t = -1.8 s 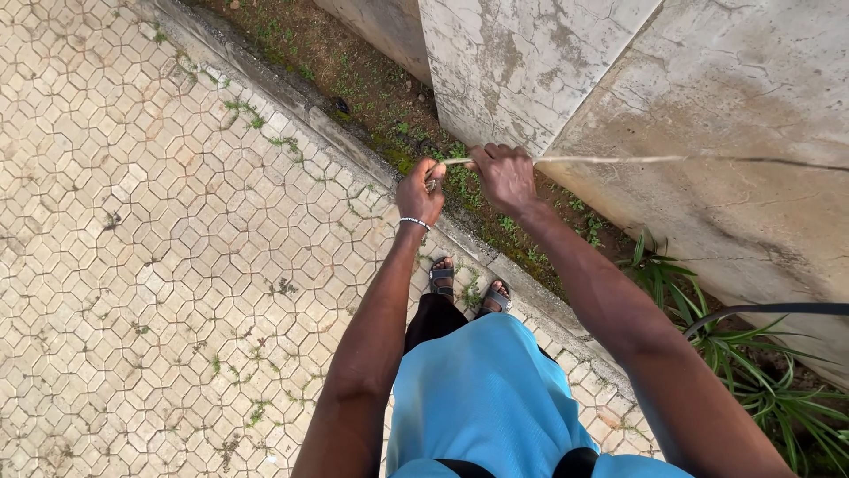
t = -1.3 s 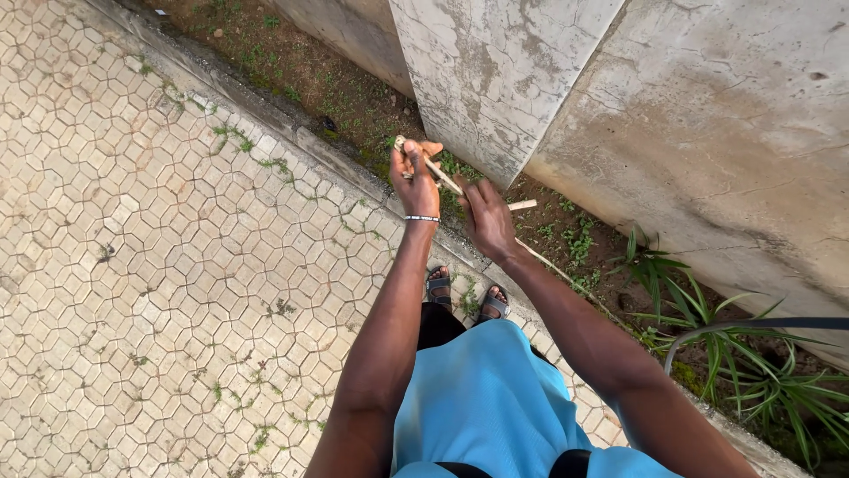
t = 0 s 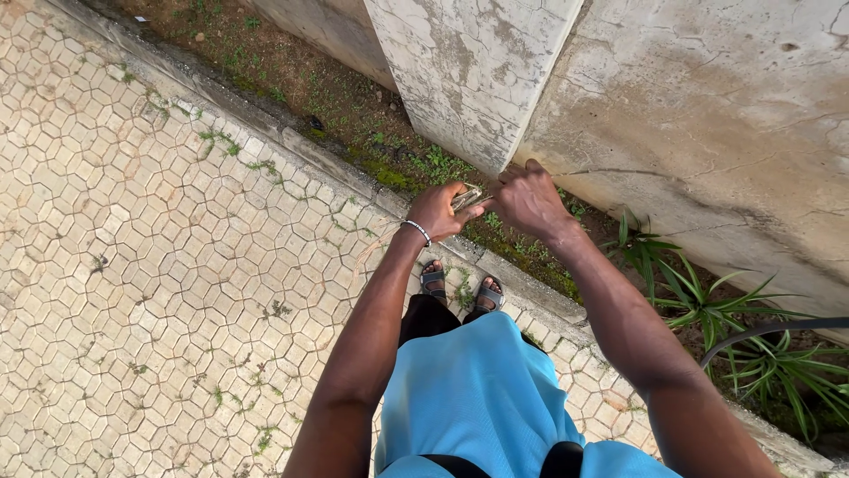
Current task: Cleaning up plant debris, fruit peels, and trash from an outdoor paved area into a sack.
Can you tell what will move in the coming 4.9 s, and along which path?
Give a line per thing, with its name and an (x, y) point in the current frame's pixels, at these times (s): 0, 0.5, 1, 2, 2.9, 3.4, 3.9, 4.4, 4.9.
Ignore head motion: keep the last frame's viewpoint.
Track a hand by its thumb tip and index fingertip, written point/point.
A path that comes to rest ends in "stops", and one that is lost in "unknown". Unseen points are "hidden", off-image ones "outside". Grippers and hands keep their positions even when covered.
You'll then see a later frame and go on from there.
long dry plant stalk: (468, 199) (459, 160) (487, 199) (471, 225) (607, 409) outside outside outside outside
left hand: (482, 213)/(461, 193) (475, 156)/(470, 162) (427, 109)/(443, 132) (492, 203)/(479, 212) (599, 413)/(581, 390) outside outside outside outside
right hand: (481, 199)/(511, 205) (460, 203)/(480, 154) (523, 233)/(517, 214) (492, 236)/(527, 253) (623, 424)/(647, 447) outside outside outside outside

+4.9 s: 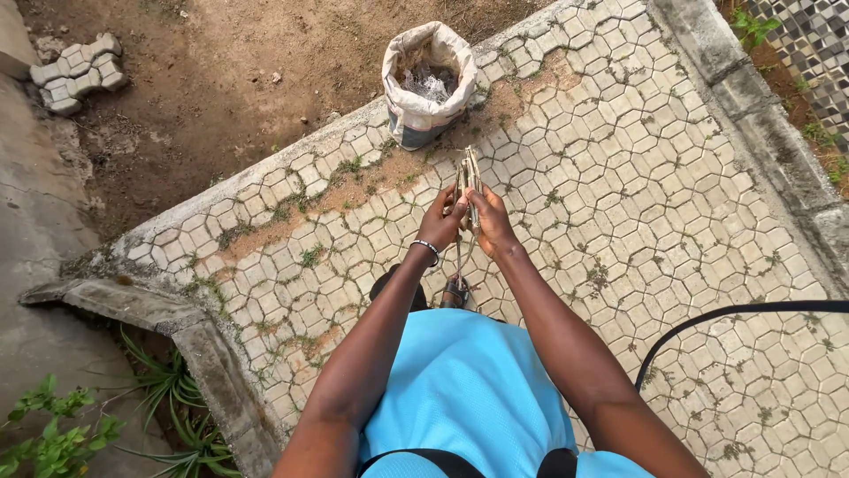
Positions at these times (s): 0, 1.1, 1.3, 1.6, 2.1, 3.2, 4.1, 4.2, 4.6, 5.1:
long dry plant stalk: (470, 186) (441, 66) (452, 73) hidden hidden hidden hidden hidden hidden hidden
left hand: (466, 205)/(456, 185) (441, 67)/(423, 67) (431, 59)/(421, 61) (430, 70)/(418, 49) (432, 69)/(425, 76) (566, 159)/(574, 165) outside outside outside outside
right hand: (470, 189)/(462, 186) (443, 73)/(440, 82) (452, 69)/(457, 87) (431, 81)/(440, 79) (466, 71)/(467, 76) (564, 175)/(577, 172) outside outside outside outside

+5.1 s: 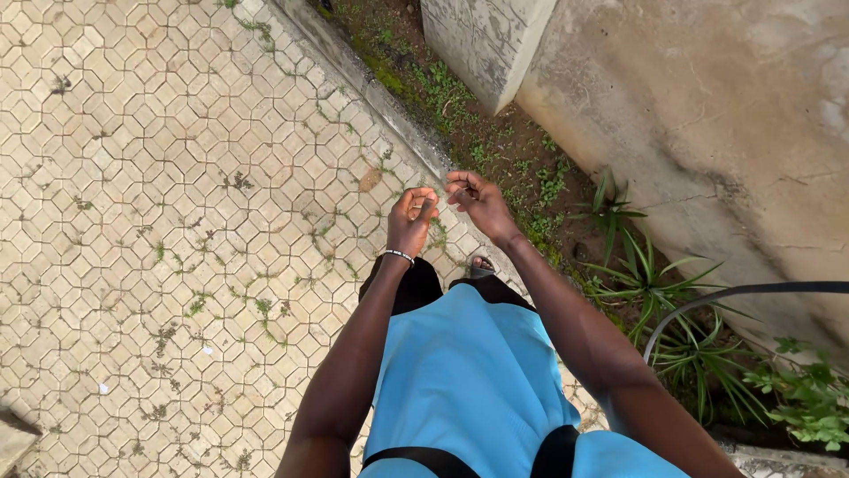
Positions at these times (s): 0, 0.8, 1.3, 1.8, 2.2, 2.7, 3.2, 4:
left hand: (433, 195)/(432, 193) outside outside outside outside outside outside outside
right hand: (453, 192)/(447, 178) outside outside (380, 42)/(379, 42) (382, 48)/(394, 43) (388, 59)/(393, 62) (386, 52)/(392, 61) outside

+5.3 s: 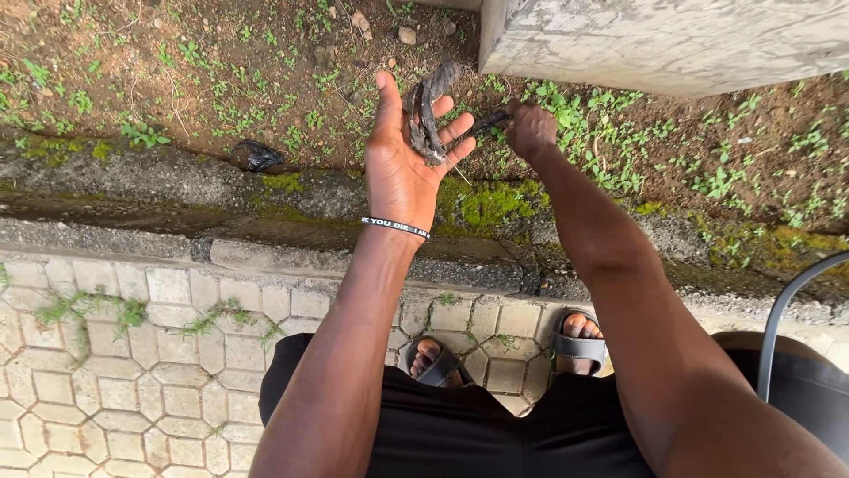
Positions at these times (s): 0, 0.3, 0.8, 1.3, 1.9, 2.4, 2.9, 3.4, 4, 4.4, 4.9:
curled gray-brown peel: (424, 114) (408, 121) (395, 109) (377, 124) (362, 110) (395, 80) hidden hidden hidden hidden hidden
narrow dark peel strip: (491, 121) (486, 127) (451, 88) (392, 89) (324, 105) (357, 84) (448, 67) (440, 65) (422, 86) (422, 87) (420, 69)
broad mottled brown peel: hidden hidden hidden hidden hidden (442, 82) (498, 98) (484, 86) (470, 114) (472, 117) (471, 95)
left hand: (377, 89)/(430, 86) (362, 102)/(416, 93) (355, 86)/(403, 80) (344, 80)/(406, 92) (346, 97)/(391, 107) (380, 82)/(406, 97) (469, 77)/(479, 84) (455, 79)/(489, 82) (434, 104)/(464, 103) (439, 107)/(464, 104) (439, 78)/(473, 80)
right hand: (509, 129)/(512, 118) (511, 127)/(513, 123) (490, 71)/(481, 73) (395, 80)/(387, 57) (438, 141)/(436, 137) (456, 85)/(448, 84) (524, 64)/(531, 48) (509, 88)/(507, 95) (528, 130)/(532, 134) (523, 126)/(520, 131) (501, 91)/(482, 75)

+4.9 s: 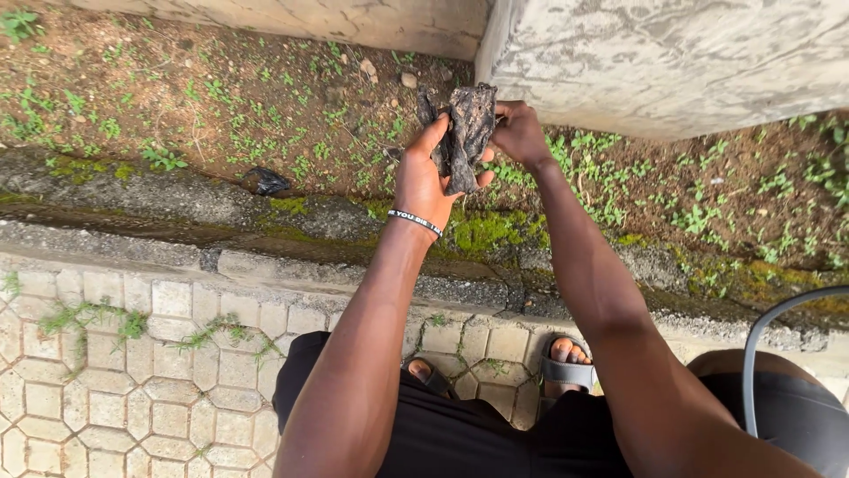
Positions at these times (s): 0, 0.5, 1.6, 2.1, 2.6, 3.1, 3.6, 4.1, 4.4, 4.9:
narrow dark peel strip: (426, 108) (411, 93) hidden hidden hidden hidden hidden hidden hidden hidden
broad mottled brown peel: (470, 130) (455, 108) hidden hidden hidden hidden hidden hidden hidden outside
small curved dark peel: (500, 119) (500, 65) hidden hidden hidden hidden hidden hidden hidden hidden
left hand: (442, 116)/(471, 118) (422, 96)/(452, 96) unknown
right hand: (498, 131)/(481, 116) (502, 85)/(503, 73) unknown

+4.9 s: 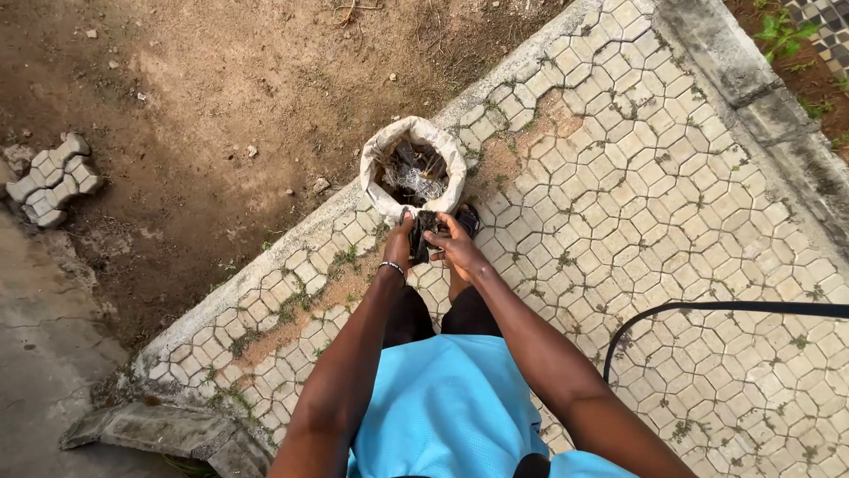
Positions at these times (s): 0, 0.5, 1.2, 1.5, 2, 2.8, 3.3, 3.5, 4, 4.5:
small curved dark peel: hidden hidden hidden (419, 268) (419, 268) (418, 279) (420, 240) (408, 198) hidden hidden
left hand: (406, 210)/(425, 221) (383, 144)/(389, 164) (371, 189)/(377, 201) (386, 226)/(388, 236) (426, 280)/(422, 283) (420, 291)/(416, 280) (415, 243)/(412, 238) (400, 206)/(391, 187) (378, 217)/(369, 194) (431, 302)/(430, 278)
right hand: (426, 230)/(434, 209) (432, 157)/(443, 152) (414, 211)/(419, 207) (417, 249)/(420, 238) (434, 284)/(433, 277) (422, 277)/(425, 276) (424, 247)/(426, 238) (413, 209)/(418, 199) (390, 219)/(404, 195) (448, 319)/(475, 295)

